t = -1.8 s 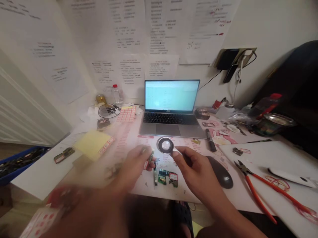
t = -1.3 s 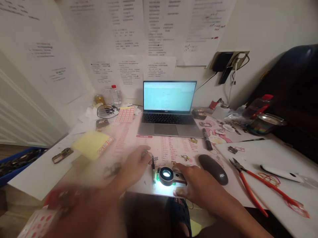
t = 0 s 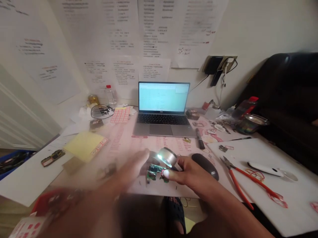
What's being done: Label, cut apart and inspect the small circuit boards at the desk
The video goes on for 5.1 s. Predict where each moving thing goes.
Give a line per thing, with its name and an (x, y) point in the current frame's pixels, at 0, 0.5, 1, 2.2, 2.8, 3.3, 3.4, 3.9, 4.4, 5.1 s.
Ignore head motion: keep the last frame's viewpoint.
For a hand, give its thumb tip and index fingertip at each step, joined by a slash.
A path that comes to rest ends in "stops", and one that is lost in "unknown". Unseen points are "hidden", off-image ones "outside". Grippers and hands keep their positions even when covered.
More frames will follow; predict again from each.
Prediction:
lighted handheld magnifier: (170, 159) (165, 146) (167, 144) (164, 164) (165, 168) stops
green circuit board with red-edged label: (158, 173) (152, 160) (149, 158) (147, 162) (145, 160) (146, 161) stops
left hand: (151, 149)/(157, 156) (146, 148)/(158, 155) (143, 146)/(152, 152) (145, 148)/(152, 152) (145, 148)/(148, 154) (146, 148)/(149, 156) (147, 148)/(150, 156) (149, 150)/(149, 155) (153, 157)/(149, 157) (149, 156)/(147, 155)
right hand: (163, 173)/(165, 174) (163, 150)/(165, 160) (168, 145)/(171, 159) (167, 167)/(171, 170) (196, 164)/(196, 152) (196, 166)/(196, 157) (196, 166)/(196, 157) (196, 165)/(194, 156) (196, 165)/(195, 156) (192, 165)/(193, 155)

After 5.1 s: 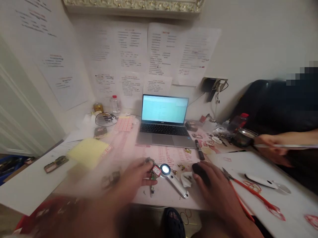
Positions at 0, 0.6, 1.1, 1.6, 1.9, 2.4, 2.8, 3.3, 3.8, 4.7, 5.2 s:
lighted handheld magnifier: (171, 177) (171, 170) (178, 165) (179, 170) (181, 168) (167, 172) (164, 173) (164, 173) (164, 174) (173, 174) (177, 173)
green circuit board with red-edged label: (154, 169) (150, 166) (151, 165) (159, 177) (160, 169) (154, 171) (156, 171) (156, 172) (156, 172) (141, 169) (136, 169)
small dark circuit board with metal shields: (111, 179) (111, 179) (111, 179) (111, 179) (111, 179) (111, 179) (111, 179) (111, 179) (111, 179) (134, 156) (133, 154)
left hand: (156, 163)/(154, 163) (158, 172)/(153, 164) (157, 171)/(154, 163) (164, 180)/(165, 171) (154, 153)/(157, 158) (164, 178)/(163, 160) (165, 179)/(165, 161) (164, 179)/(164, 162) (164, 179)/(164, 162) (133, 154)/(135, 147) (135, 173)/(138, 171)
right hand: (195, 174)/(195, 165) (174, 172)/(175, 173) (178, 168)/(179, 166) (166, 171)/(171, 173) (168, 164)/(175, 171) (170, 178)/(167, 161) (169, 178)/(162, 162) (169, 178)/(162, 162) (169, 178)/(162, 162) (174, 177)/(173, 162) (177, 177)/(176, 162)

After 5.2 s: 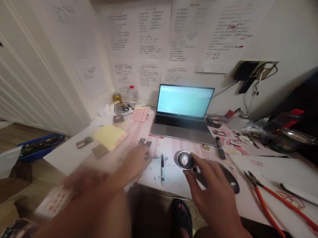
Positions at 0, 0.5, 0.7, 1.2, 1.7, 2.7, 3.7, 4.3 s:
lighted handheld magnifier: (190, 164) (193, 161) (191, 161) (175, 165) (175, 165) (178, 165) (181, 168) (186, 162)
green circuit board with red-edged label: (148, 156) (163, 156) (163, 155) (162, 156) (161, 155) (153, 146) (126, 159) (164, 149)
left hand: (147, 159)/(150, 158) (151, 155)/(153, 162) (151, 154)/(154, 161) (150, 154)/(154, 162) (150, 153)/(153, 161) (143, 145)/(144, 148) (123, 157)/(120, 153) (162, 158)/(165, 149)
right hand: (190, 168)/(190, 154) (193, 166)/(193, 151) (191, 166)/(192, 151) (178, 171)/(176, 153) (178, 170)/(176, 154) (180, 170)/(178, 153) (183, 172)/(182, 157) (188, 168)/(187, 153)

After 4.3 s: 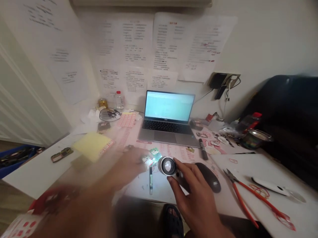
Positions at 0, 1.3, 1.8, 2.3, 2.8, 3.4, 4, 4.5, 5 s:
lighted handheld magnifier: (172, 169) (179, 167) (166, 177) (167, 176) (177, 162) (176, 166) stops
green circuit board with red-edged label: (152, 157) (154, 167) (152, 166) (153, 166) (151, 158) (155, 167) (160, 170) (159, 169) (155, 162)
left hand: (149, 167)/(153, 157) (144, 170)/(151, 172) (139, 170)/(148, 172) (138, 169)/(147, 172) (145, 163)/(145, 163) (153, 177)/(152, 161) (160, 185)/(160, 171) (161, 185)/(159, 170) (157, 170)/(153, 164)
right hand: (174, 175)/(173, 160) (178, 173)/(178, 158) (172, 183)/(166, 164) (172, 183)/(168, 164) (180, 167)/(179, 157) (175, 168)/(174, 161) (162, 173)/(159, 175) (162, 174)/(160, 177) (160, 173)/(152, 170)

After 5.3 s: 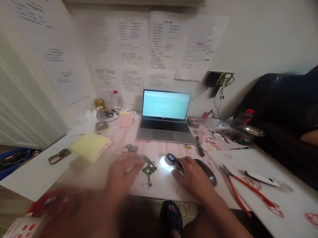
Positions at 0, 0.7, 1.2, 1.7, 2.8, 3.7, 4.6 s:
lighted handheld magnifier: (174, 163) (180, 157) (178, 157) (164, 163) (165, 163) (163, 165) (166, 161)
green circuit board with red-edged label: (148, 167) (154, 166) (148, 158) (149, 161) (150, 161) stops
left hand: (141, 162)/(143, 164) (142, 169)/(149, 172) (144, 163)/(143, 159) (144, 167)/(145, 163) (145, 168)/(146, 164) (144, 168)/(146, 166) (145, 168)/(145, 163)
right hand: (178, 166)/(176, 161) (179, 163)/(180, 157) (180, 164)/(179, 156) (171, 170)/(167, 160) (172, 170)/(168, 160) (170, 172)/(166, 161) (173, 168)/(170, 158)

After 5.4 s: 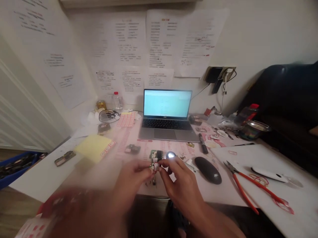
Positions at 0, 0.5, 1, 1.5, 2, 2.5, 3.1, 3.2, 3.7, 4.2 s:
green circuit board with red-edged label: (156, 160) (160, 161) (159, 160) (160, 161) (160, 162) (159, 162) (160, 164) (159, 164) (161, 166) (162, 168)
left hand: (155, 168)/(153, 166) (159, 170)/(155, 169) (157, 169)/(156, 165) (158, 171)/(157, 168) (156, 172)/(157, 168) (157, 171)/(158, 168) (157, 172)/(159, 169) (157, 172)/(159, 169) (157, 174)/(159, 170) (160, 174)/(159, 170)
right hand: (162, 167)/(158, 167) (165, 164)/(163, 169) (165, 166)/(160, 167) (165, 168)/(159, 169) (164, 169)/(159, 169) (165, 168)/(160, 167) (167, 169)/(164, 173) (168, 169)/(164, 172) (166, 171)/(162, 173) (168, 173)/(166, 178)

